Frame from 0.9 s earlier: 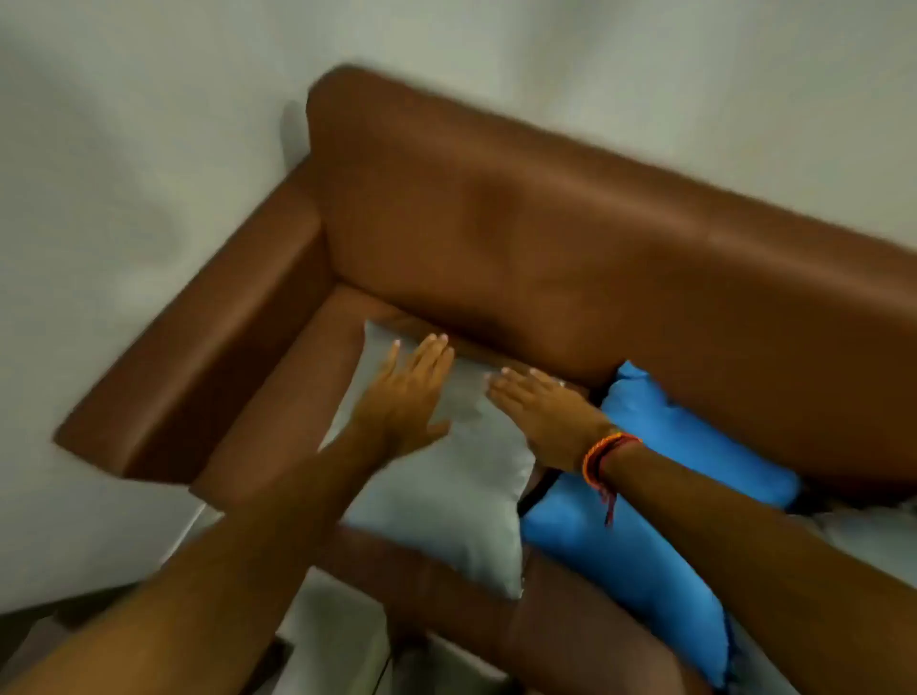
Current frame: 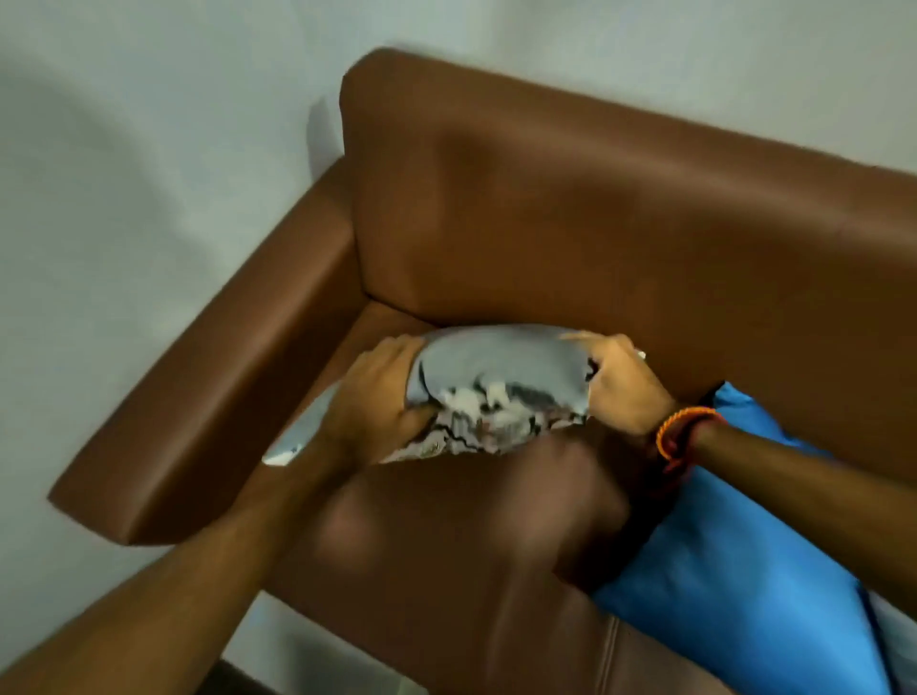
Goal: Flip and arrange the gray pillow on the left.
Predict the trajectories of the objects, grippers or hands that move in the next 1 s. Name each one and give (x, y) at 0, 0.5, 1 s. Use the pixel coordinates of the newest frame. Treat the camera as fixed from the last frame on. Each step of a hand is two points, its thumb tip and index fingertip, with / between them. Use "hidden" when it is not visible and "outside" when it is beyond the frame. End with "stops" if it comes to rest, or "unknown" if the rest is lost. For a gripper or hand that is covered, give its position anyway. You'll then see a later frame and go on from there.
gray pillow with cream floral front: (473, 394) (456, 267) (476, 259)
left hand: (438, 398)/(426, 353) (402, 200)/(388, 223) (438, 203)/(422, 193)
right hand: (548, 385)/(542, 358) (510, 174)/(527, 218) (543, 275)/(575, 218)

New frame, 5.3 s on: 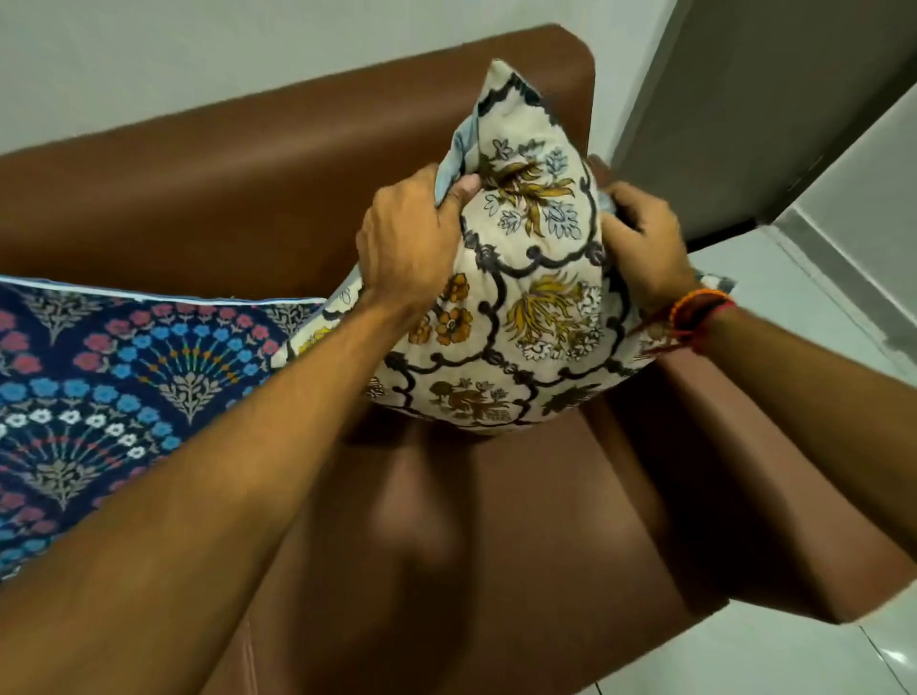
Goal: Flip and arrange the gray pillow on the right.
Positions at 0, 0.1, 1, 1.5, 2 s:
left hand: (475, 169)/(453, 193) (468, 161)/(441, 185) (406, 225)/(381, 175) outside outside
right hand: (590, 212)/(589, 230) (583, 197)/(566, 217) (513, 172)/(552, 119) outside outside

